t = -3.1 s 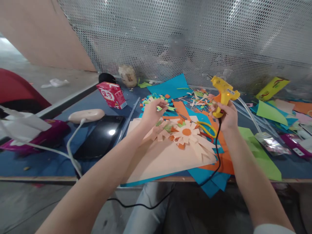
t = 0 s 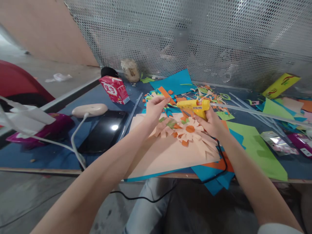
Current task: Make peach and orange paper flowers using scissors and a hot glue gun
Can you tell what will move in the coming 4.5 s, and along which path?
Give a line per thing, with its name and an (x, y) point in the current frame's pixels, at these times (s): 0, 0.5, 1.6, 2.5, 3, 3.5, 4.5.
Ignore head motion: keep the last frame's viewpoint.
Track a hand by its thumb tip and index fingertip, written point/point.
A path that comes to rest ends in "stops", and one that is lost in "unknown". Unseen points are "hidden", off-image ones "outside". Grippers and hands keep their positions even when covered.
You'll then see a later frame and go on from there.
peach paper flower with orange center: (190, 129) (190, 129) (190, 129) (190, 129) (190, 129) (189, 129) (185, 117)
yellow hot glue gun: (196, 106) (197, 106) (204, 102) (205, 111) (214, 115) stops
orange paper strip: (166, 96) (166, 95) (170, 96) (184, 113) (191, 114) (207, 105) (206, 111)
left hand: (171, 98)/(169, 101) (171, 98)/(169, 101) (176, 99)/(173, 102) (188, 113)/(185, 114) (190, 116)/(186, 118) (186, 123)/(182, 116) (184, 109)/(180, 106)
right hand: (194, 115)/(194, 104) (194, 116)/(195, 107) (199, 109)/(199, 107) (205, 112)/(207, 119) (198, 109)/(195, 108) (210, 101)/(210, 105) (210, 105)/(208, 105)

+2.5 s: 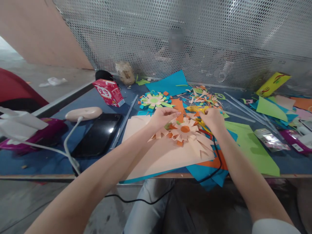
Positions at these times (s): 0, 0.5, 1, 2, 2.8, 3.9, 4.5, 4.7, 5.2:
peach paper flower with orange center: (185, 129) (185, 129) (185, 129) (180, 117) (182, 120) (181, 114) (179, 112) stops
yellow hot glue gun: (199, 111) (205, 114) stops
orange paper strip: (178, 114) (186, 114) (200, 105) (199, 111) (198, 112) (203, 101) (210, 106) (210, 107) (198, 108)
left hand: (182, 114)/(180, 115) (184, 117)/(181, 118) (181, 123)/(177, 116) (178, 110)/(175, 107) (184, 119)/(178, 109) (180, 113)/(176, 109) (176, 116)/(175, 115) (178, 117)/(177, 117) (175, 115)/(173, 112)
right hand: (200, 112)/(203, 119) (192, 109)/(189, 109) (203, 101)/(203, 105) (202, 105)/(201, 105) (201, 107)/(201, 106) (207, 99)/(208, 99) (210, 105)/(206, 105) (209, 106)/(205, 106) (202, 110)/(202, 111)

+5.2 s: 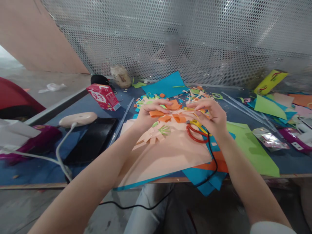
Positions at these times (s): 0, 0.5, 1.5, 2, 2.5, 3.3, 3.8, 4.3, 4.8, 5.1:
peach paper flower with orange center: (173, 113) (174, 114) (175, 114) (176, 115) (175, 113) (177, 115) (177, 115) (175, 109) (172, 111) (169, 105)
yellow hot glue gun: (200, 113) (200, 113) (200, 113) (200, 113) (200, 113) (200, 113) (200, 113) (200, 113) (198, 114) (203, 103)
orange paper strip: (192, 109) (197, 108) (194, 111) (195, 111) (194, 110) (200, 104) (200, 104) (195, 102) (188, 116) (186, 114)
left hand: (169, 118)/(167, 114) (171, 112)/(169, 107) (174, 119)/(171, 115) (172, 120)/(173, 119) (173, 117)/(170, 113) (176, 114)/(171, 112) (176, 114)/(174, 108) (171, 109)/(168, 107) (170, 112)/(169, 112) (165, 107)/(166, 109)
right hand: (196, 112)/(195, 112) (192, 110)/(195, 102) (186, 115)/(195, 100) (185, 119)/(194, 98) (187, 116)/(190, 103) (183, 114)/(191, 99) (184, 114)/(190, 104) (202, 100)/(202, 99) (197, 117)/(203, 122) (203, 108)/(208, 114)

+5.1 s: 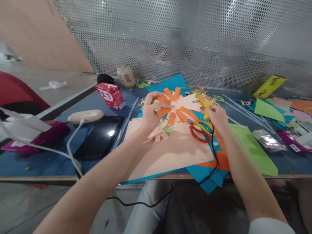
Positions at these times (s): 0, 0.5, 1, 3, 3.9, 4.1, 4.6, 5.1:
peach paper flower with orange center: (174, 105) (170, 103) (164, 101) (164, 100) (167, 96) (168, 97) (167, 97) (171, 101)
yellow hot glue gun: (206, 104) (214, 92) (197, 103) hidden (197, 114) (196, 113) (198, 115) (201, 113)
orange paper strip: (190, 114) (186, 111) (179, 108) (178, 108) (177, 75) (179, 76) (178, 77) (184, 83)
left hand: (170, 107)/(171, 109) (166, 104)/(167, 105) (160, 101)/(161, 100) (160, 101)/(161, 100) (164, 100)/(160, 99) (164, 101)/(161, 97) (164, 101)/(160, 98) (169, 103)/(165, 100)
right hand: (206, 109)/(210, 115) (208, 105)/(213, 98) (195, 115)/(195, 112) unknown

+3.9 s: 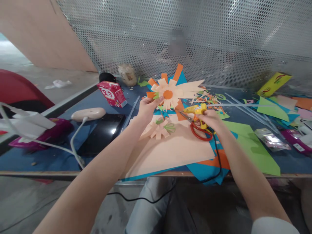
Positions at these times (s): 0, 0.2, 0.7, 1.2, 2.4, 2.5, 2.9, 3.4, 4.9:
peach paper flower with orange center: (168, 94) (168, 95) (168, 95) (172, 99) (177, 105) (177, 105) (177, 106) (180, 110) (180, 109)
orange paper strip: (178, 72) (180, 74) (179, 75) (185, 81) (192, 106) (191, 107) (191, 107) (194, 97) (193, 110)
left hand: (165, 99)/(161, 97) (165, 99)/(162, 95) (165, 99)/(161, 96) (169, 101)/(166, 98) (174, 107)/(175, 106) (174, 107)/(176, 106) (173, 107)/(175, 105) (178, 108)/(176, 106) (176, 111)/(176, 109)
right hand: (195, 117)/(196, 118) (195, 115)/(201, 121) (198, 112)/(201, 118) (215, 101)/(212, 98) (198, 110)/(193, 101) (197, 111)/(192, 105) (197, 110)/(193, 104) (195, 110)/(201, 95) (195, 112)/(191, 109)

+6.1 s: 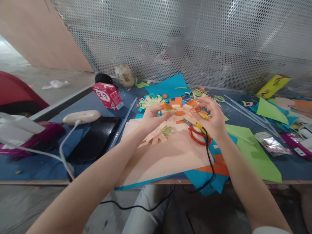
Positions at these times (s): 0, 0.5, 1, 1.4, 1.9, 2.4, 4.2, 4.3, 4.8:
peach paper flower with orange center: (179, 111) (180, 116) (179, 115) (179, 110) (176, 113) (176, 111) (188, 114) (184, 114) (186, 117)
orange paper strip: (193, 103) (193, 102) (192, 101) (193, 107) (188, 115) (188, 115) (201, 102) (194, 113) (202, 108)
left hand: (174, 115)/(173, 112) (177, 115)/(175, 113) (177, 115)/(173, 114) (174, 114)/(173, 110) (172, 114)/(173, 110) (172, 115)/(172, 110) (166, 107)/(162, 93) (165, 114)/(157, 89) (177, 134)/(177, 140)
right hand: (193, 113)/(195, 103) (194, 110)/(196, 105) (193, 112)/(195, 107) (193, 114)/(195, 107) (193, 118)/(190, 116) (193, 118)/(192, 118) (187, 118)/(183, 118) (190, 119)/(185, 117) (195, 119)/(188, 120)

